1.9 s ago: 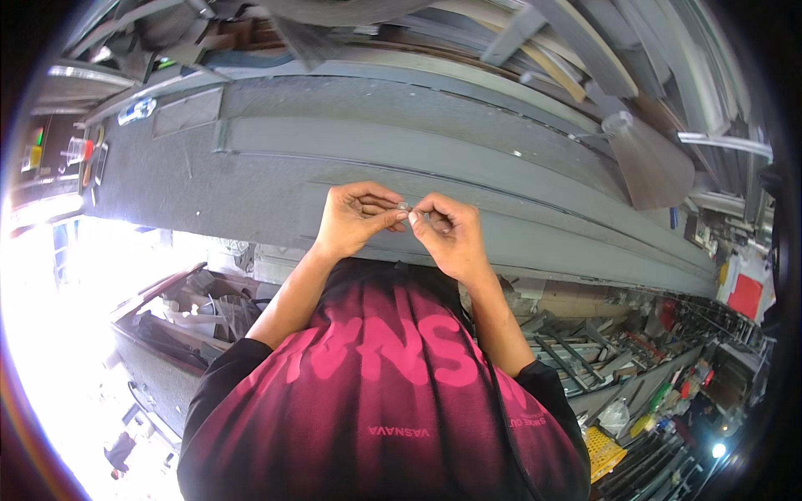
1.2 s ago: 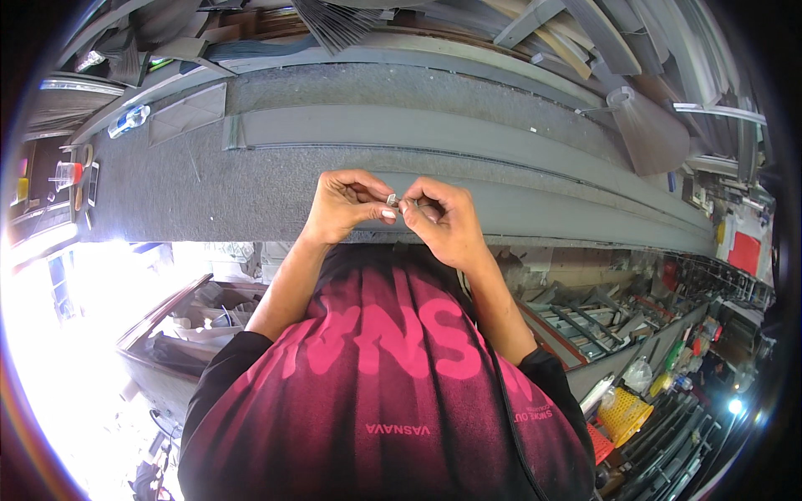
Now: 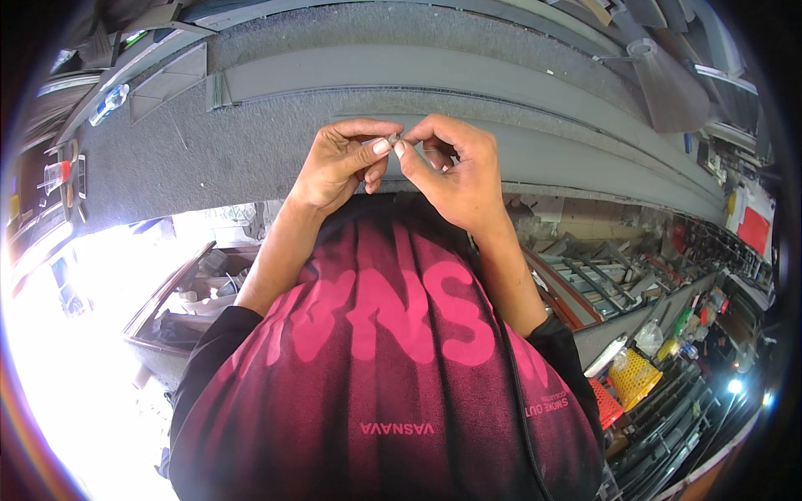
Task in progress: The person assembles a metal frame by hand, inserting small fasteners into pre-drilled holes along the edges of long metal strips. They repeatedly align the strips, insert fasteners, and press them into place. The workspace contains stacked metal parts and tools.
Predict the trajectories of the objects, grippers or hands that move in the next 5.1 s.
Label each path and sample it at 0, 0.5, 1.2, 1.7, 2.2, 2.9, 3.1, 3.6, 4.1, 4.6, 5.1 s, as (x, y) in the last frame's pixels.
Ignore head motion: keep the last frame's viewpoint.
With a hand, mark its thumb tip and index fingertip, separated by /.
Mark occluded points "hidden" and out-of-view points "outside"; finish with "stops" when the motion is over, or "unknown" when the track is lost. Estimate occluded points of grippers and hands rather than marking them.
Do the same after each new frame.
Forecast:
small pale plastic clip: (393, 138) (386, 133) (385, 127) (383, 121) (386, 124) (384, 111) (398, 125) (404, 110) hidden hidden hidden
thin gray cord: hidden (394, 134) hidden hidden (390, 121) (389, 109) (389, 106) (429, 98) (431, 92) (435, 92) (426, 86)
left hand: (381, 143)/(396, 131) (370, 132)/(391, 129) (370, 128)/(387, 123) (371, 124)/(385, 117) (375, 134)/(382, 117) (367, 108)/(362, 101) (385, 108)/(385, 106) (401, 130)/(402, 123) (427, 105)/(434, 99) (414, 103)/(421, 105) (399, 100)/(408, 108)
right hand: (401, 149)/(414, 149) (396, 142)/(411, 144) (390, 138)/(403, 137) (389, 128)/(395, 124) (387, 131)/(387, 125) (382, 125)/(390, 102) (394, 114)/(400, 103) (451, 81)/(455, 86) (433, 88)/(438, 87) (449, 83)/(456, 86) (447, 69)/(452, 75)

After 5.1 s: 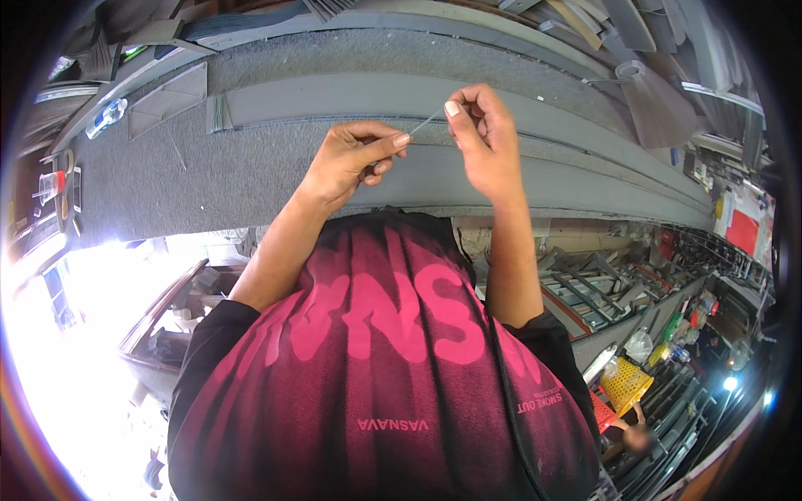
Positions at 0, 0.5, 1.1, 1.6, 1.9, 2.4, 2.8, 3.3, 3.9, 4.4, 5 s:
thin gray cord: (426, 121) (404, 139) (397, 137) (394, 152) (392, 151) (387, 145) (387, 152) (397, 156) (382, 146) (395, 154) (393, 165)
left hand: (401, 135)/(408, 142) (394, 138)/(392, 138) (392, 150)/(392, 152) (388, 160)/(386, 160) (383, 158)/(381, 152) (379, 147)/(380, 149) (380, 157)/(378, 157) (385, 161)/(383, 157) (380, 138)/(384, 145) (389, 156)/(387, 157) (386, 169)/(383, 167)
right hand: (447, 105)/(451, 111) (407, 141)/(413, 141) (400, 159)/(408, 151) (404, 158)/(410, 148) (400, 160)/(404, 153) (392, 154)/(399, 146) (392, 160)/(399, 156) (419, 139)/(414, 151) (386, 152)/(392, 155) (402, 152)/(399, 153) (398, 168)/(404, 162)

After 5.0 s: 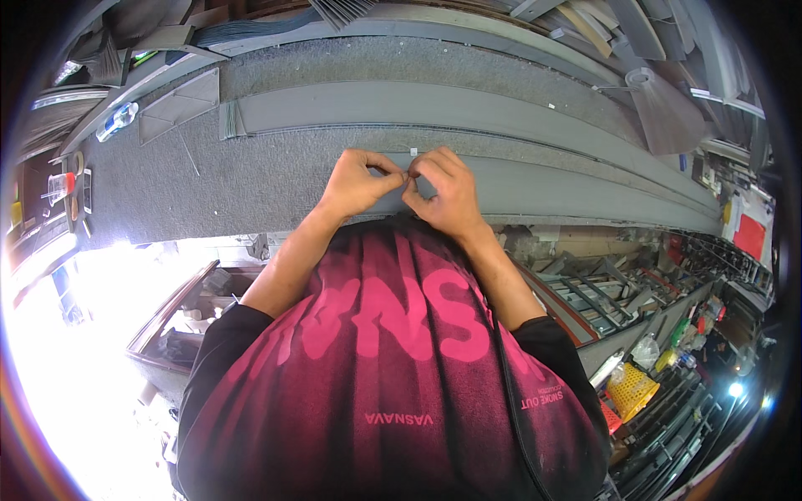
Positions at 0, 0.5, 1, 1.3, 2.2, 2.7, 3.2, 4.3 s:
right hand: (412, 177)/(418, 172) (421, 169)/(425, 161) (414, 178)/(416, 171) (409, 188)/(412, 182) (411, 175)/(419, 167) (402, 175)/(408, 170) (405, 160)/(416, 179) (403, 167)/(401, 174)

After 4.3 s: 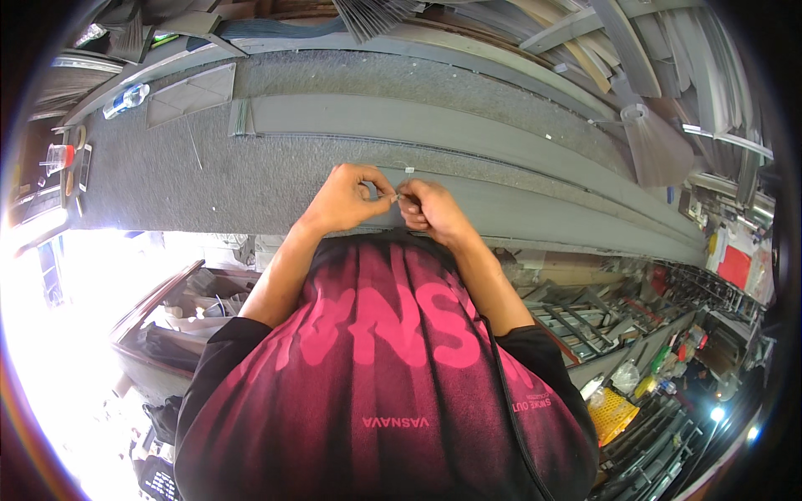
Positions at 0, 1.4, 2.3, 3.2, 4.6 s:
thin gray cord: (399, 195) (406, 194) (409, 193) (386, 186) (414, 282)
left hand: (387, 201)/(386, 198) (393, 192)/(392, 190) (395, 189)/(393, 188) (362, 172)/(354, 148) (398, 289)/(395, 282)
right hand: (405, 184)/(402, 190) (412, 206)/(422, 208) (413, 201)/(428, 205) (421, 241)/(421, 227) (397, 229)/(403, 235)

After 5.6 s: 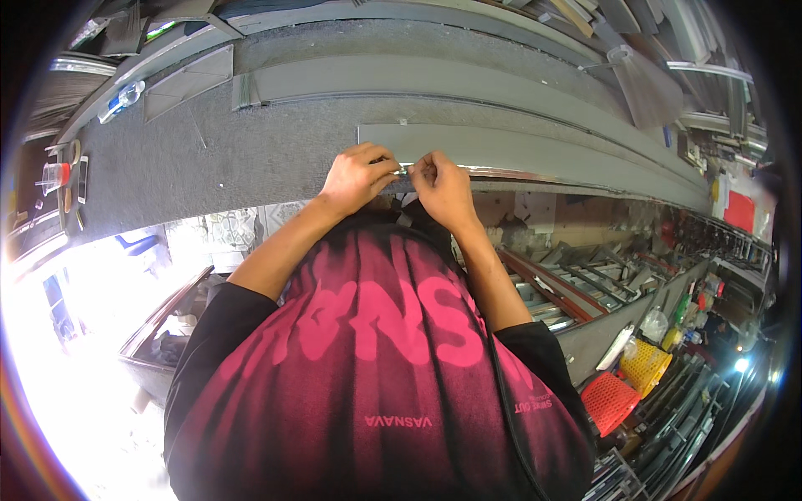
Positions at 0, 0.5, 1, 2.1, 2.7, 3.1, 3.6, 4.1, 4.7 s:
left hand: (395, 177)/(395, 168) (395, 177)/(396, 171) (400, 167)/(394, 161) (387, 166)/(388, 160) (392, 168)/(389, 158) (393, 183)/(391, 170) (387, 196)/(390, 171) (384, 142)/(383, 125) (387, 135)/(385, 132)
right hand: (413, 170)/(422, 168) (411, 173)/(418, 165) (414, 175)/(415, 164) (406, 166)/(411, 156) (407, 167)/(415, 162) (402, 182)/(413, 174) (408, 208)/(408, 215) (472, 218)/(474, 212) (405, 136)/(399, 130)

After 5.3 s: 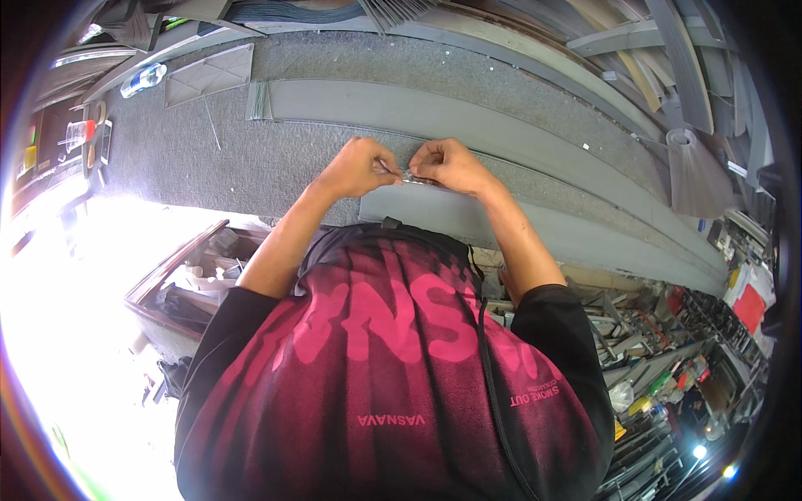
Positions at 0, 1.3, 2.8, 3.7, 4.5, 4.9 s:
left hand: (398, 182)/(398, 173) (393, 173)/(394, 170) (400, 167)/(400, 163) (400, 165)/(401, 162) (395, 162)/(398, 158) (398, 164)/(402, 149)

